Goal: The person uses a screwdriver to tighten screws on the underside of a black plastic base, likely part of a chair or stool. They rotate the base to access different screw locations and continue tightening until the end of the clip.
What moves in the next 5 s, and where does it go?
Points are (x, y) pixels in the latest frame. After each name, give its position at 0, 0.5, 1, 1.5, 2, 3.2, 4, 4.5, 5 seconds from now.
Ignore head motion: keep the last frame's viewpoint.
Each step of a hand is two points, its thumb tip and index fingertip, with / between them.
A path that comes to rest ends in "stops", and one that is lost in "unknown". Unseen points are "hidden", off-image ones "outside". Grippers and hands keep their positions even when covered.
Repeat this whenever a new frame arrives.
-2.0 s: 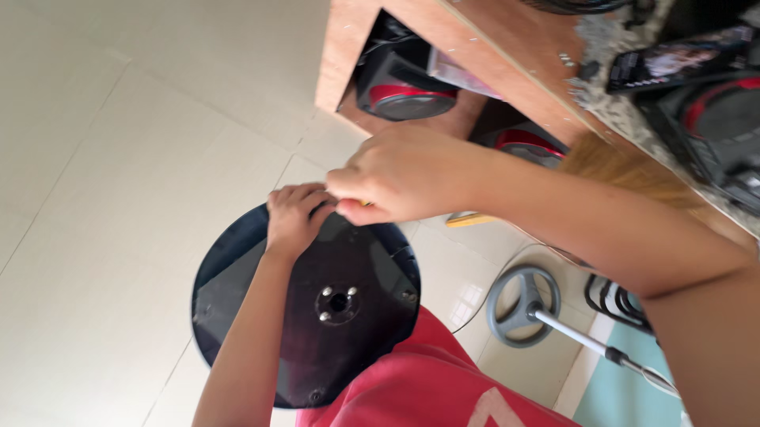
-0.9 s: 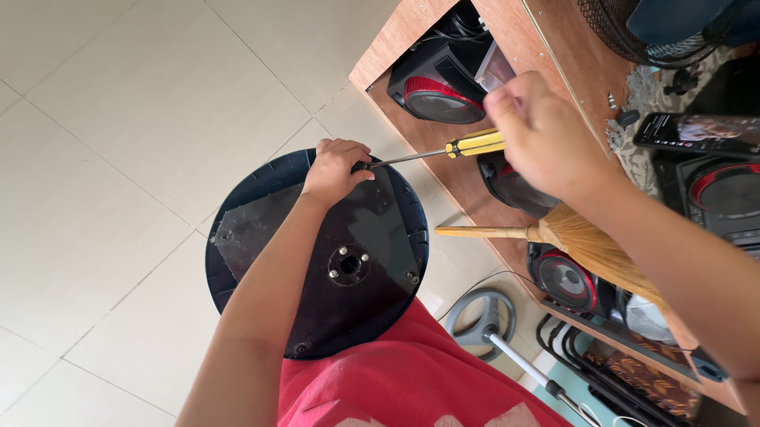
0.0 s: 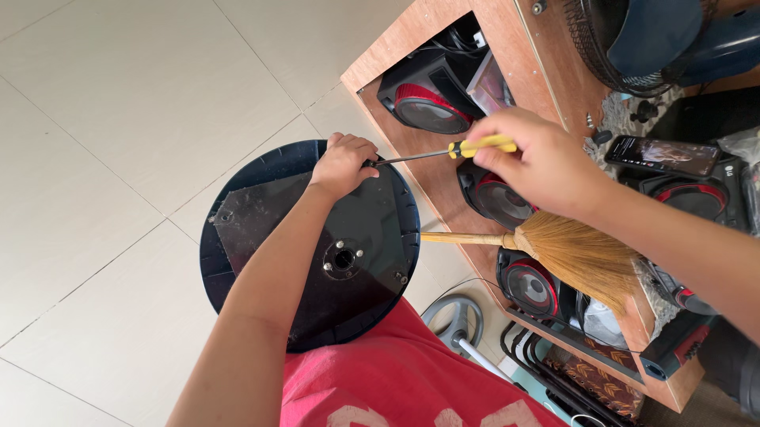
round black plastic base with metal plate: (311, 246) (315, 241) (313, 240) (314, 242) (328, 238) stops
yellow-handled screwdriver: (456, 149) (458, 155) (455, 154) (461, 141) (437, 132) (443, 144) (447, 136) (442, 143) (445, 142)
small black foot with screw: (369, 164) (368, 157) (367, 157) (365, 156) (358, 149) stops
left hand: (375, 175)/(374, 160) (378, 169)/(373, 154) (375, 169)/(371, 154) (374, 168)/(369, 154) (367, 159)/(361, 145) stops
right hand: (478, 156)/(475, 142) (475, 155)/(484, 149) (470, 176)/(477, 167) (481, 115)/(496, 126) (467, 151)/(456, 149) (461, 141)/(475, 117) (451, 159)/(468, 124) (459, 144)/(474, 132) (455, 146)/(467, 140)

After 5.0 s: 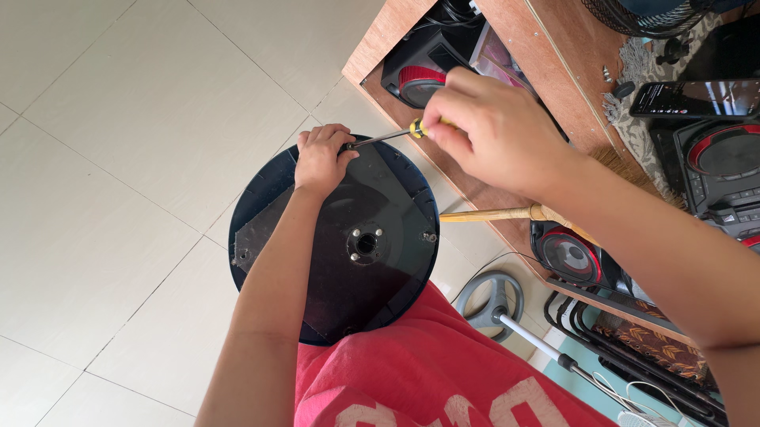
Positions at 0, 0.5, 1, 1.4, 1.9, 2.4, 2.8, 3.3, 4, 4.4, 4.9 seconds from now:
yellow-handled screwdriver: (416, 129) (411, 125) (403, 130) (409, 132) (420, 131) (415, 130) (421, 128) (412, 124) (452, 203) (397, 222) (386, 221)
left hand: (357, 155)/(352, 142) (355, 153)/(351, 141) (354, 153)/(350, 140) (355, 152)/(350, 140) (355, 154)/(350, 141) (356, 153)/(350, 139) (356, 153)/(350, 140) (357, 153)/(350, 139) (354, 153)/(344, 144) (353, 159)/(345, 151) (361, 175)/(332, 139)
right hand: (426, 132)/(438, 124) (433, 143)/(429, 130) (423, 161)/(414, 126) (429, 155)/(418, 131) (431, 128)/(446, 121) (426, 139)/(426, 124) (431, 136)/(432, 123) (431, 133)/(431, 123) (488, 203)/(480, 194) (420, 228)/(419, 217) (358, 164)/(374, 168)

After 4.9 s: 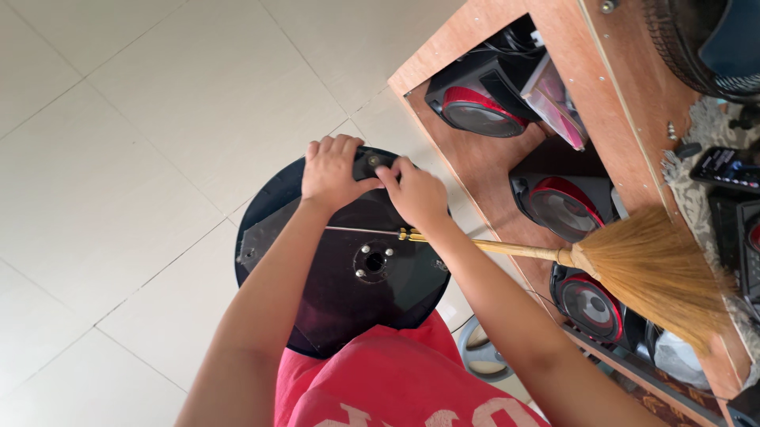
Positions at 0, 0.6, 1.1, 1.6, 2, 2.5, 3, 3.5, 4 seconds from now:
round black plastic base with metal plate: (343, 251) (340, 251) (337, 251) (337, 241) (342, 247) (354, 253) stops
yellow-handled screwdriver: (401, 234) (401, 234) (401, 234) (401, 234) (401, 234) (401, 234) (395, 230) (435, 242) (539, 242)
small black foot with screw: (374, 161) (368, 152) (372, 229) (376, 306) (483, 194) (633, 37) hidden hidden hidden
left hand: (381, 184)/(359, 144) (382, 186)/(360, 145) (383, 183)/(360, 142) (379, 182)/(357, 143) (382, 185)/(362, 148) (374, 185)/(350, 148) (365, 180)/(336, 151) (324, 195)/(291, 181) (314, 198)/(276, 192)
right hand: (380, 173)/(396, 179) (375, 167)/(388, 162) (388, 182)/(388, 178) (382, 319)/(374, 297) (419, 248)/(421, 246) (621, 34)/(641, 23) (418, 257)/(411, 229) (463, 255)/(464, 241) (570, 257)/(571, 240)

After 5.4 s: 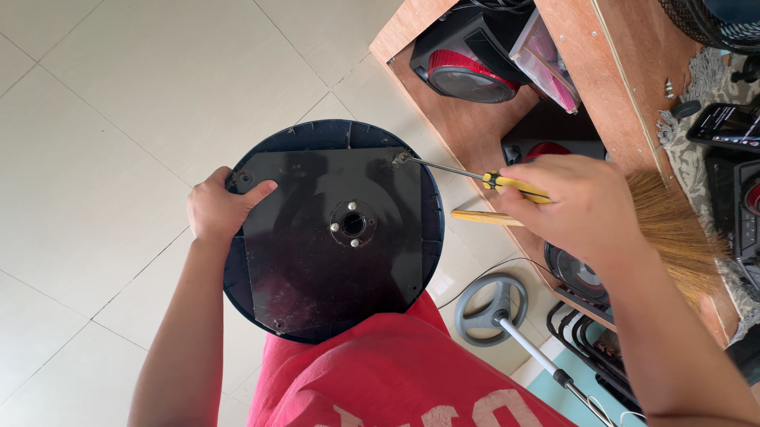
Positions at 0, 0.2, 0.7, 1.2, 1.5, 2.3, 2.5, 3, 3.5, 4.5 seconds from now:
yellow-handled screwdriver: (488, 180) (477, 179) (476, 181) (472, 185) (474, 183) (476, 181) (473, 182) (476, 178) (475, 178) (462, 153)
right hand: (504, 189)/(509, 175) (489, 191)/(497, 180) (489, 191)/(492, 178) (485, 199)/(486, 184) (491, 190)/(489, 181) (494, 187)/(492, 178) (494, 187)/(491, 178) (495, 183)/(493, 172) (493, 182)/(491, 170) (469, 158)/(478, 148)

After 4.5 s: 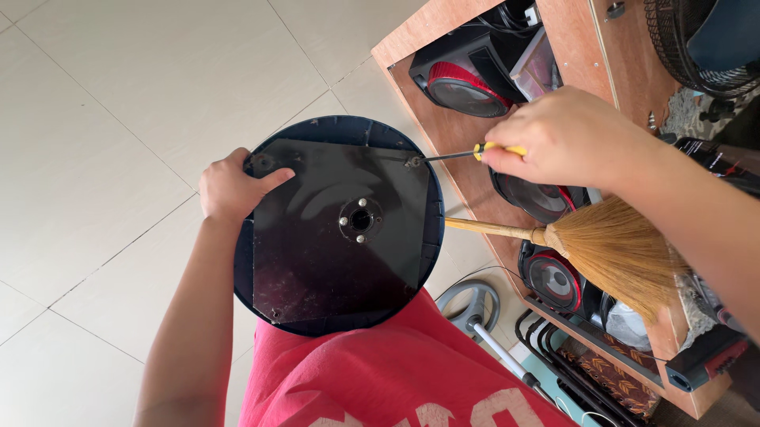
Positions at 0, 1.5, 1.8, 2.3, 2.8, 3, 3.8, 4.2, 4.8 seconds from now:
round black plastic base with metal plate: (337, 225) (327, 219) (330, 222) (328, 217) (329, 212) (321, 211) (312, 216) stops
yellow-handled screwdriver: (480, 152) (464, 141) (478, 151) (484, 140) (431, 148) (484, 140) (486, 182) (657, 210) (654, 137)
left hand: (293, 178)/(253, 177) (364, 157)/(342, 117) (364, 158)/(342, 117) (366, 158)/(344, 119) (373, 154)/(352, 116) (358, 147)/(333, 109) (329, 151)/(301, 111) (335, 154)/(306, 111) (334, 156)/(304, 114)
right hand: (490, 156)/(499, 148) (497, 144)/(477, 139) (480, 142)/(476, 140) (492, 148)/(488, 135) (449, 152)/(453, 145) (471, 129)/(483, 135) (500, 200)/(510, 199) (632, 191)/(621, 200) (638, 143)/(639, 146)

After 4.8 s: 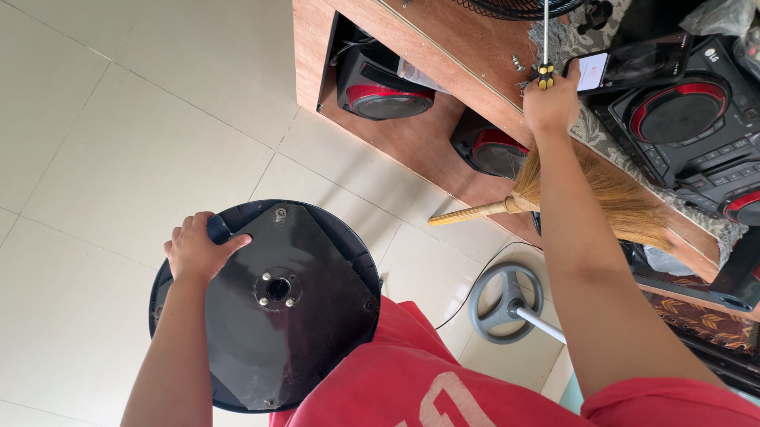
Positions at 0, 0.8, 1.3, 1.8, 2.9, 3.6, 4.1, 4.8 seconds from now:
round black plastic base with metal plate: (265, 306) (264, 306) (268, 307) (255, 315) (251, 309) stops
yellow-handled screwdriver: (545, 71) (462, 145) (370, 225) (350, 240) (242, 237) (241, 215) (250, 228) (240, 220)
left hand: (253, 243)/(213, 221) (252, 242)/(216, 216) (278, 242)/(258, 224) (282, 235)/(274, 219) (283, 224)/(276, 211) (276, 217)/(275, 215) (280, 218)/(276, 215) (276, 215)/(270, 206)
right hand: (533, 84)/(539, 85) (447, 157)/(455, 151) (384, 234)/(380, 216) (360, 249)/(355, 230) (266, 247)/(279, 242) (214, 226)/(245, 213) (257, 241)/(270, 224) (240, 194)/(270, 203)

